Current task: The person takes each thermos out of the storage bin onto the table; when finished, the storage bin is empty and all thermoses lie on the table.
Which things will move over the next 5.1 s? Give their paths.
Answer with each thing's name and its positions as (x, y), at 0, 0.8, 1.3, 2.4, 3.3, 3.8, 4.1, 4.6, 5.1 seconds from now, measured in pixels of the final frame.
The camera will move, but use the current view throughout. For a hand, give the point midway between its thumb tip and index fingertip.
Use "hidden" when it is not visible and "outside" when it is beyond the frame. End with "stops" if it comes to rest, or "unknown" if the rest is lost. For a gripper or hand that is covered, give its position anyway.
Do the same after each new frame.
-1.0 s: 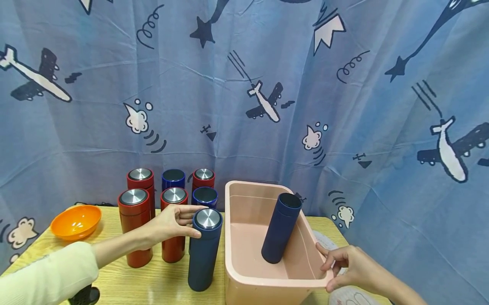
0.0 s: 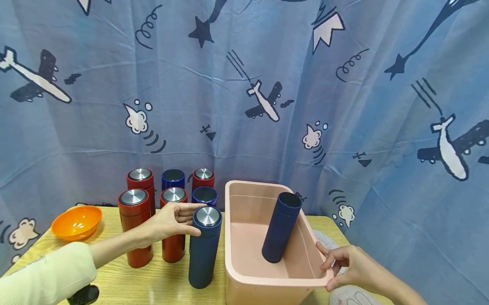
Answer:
left hand: (212, 217) (198, 208) (230, 223) (302, 200) (303, 186) (303, 194) (302, 196) (302, 199) (299, 203)

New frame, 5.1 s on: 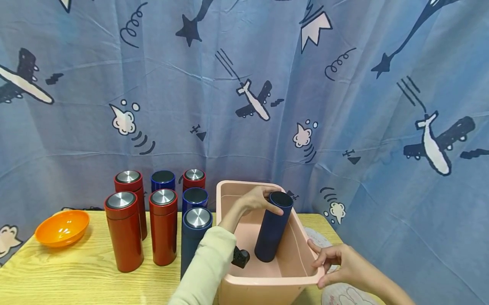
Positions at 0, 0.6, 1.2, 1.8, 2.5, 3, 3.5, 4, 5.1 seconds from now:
navy thermos with black lid: (274, 227) (273, 228) (278, 219) (279, 221) (263, 228) (250, 221) (244, 211) (222, 223) (174, 254)
left hand: (290, 202) (292, 206) (297, 192) (299, 187) (282, 193) (266, 181) (256, 163) (235, 170) (188, 209)

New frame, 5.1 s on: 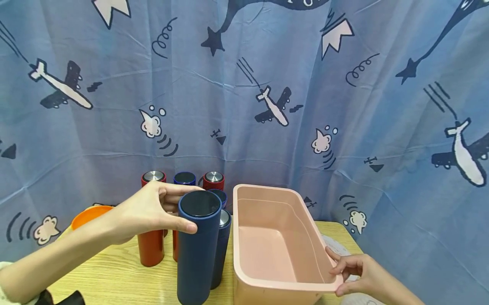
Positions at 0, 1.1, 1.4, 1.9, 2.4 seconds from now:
navy thermos with black lid: (197, 249) (166, 256) (167, 258) (177, 255) (181, 253)
left hand: (211, 208) (174, 224) (177, 226) (188, 226) (192, 224)

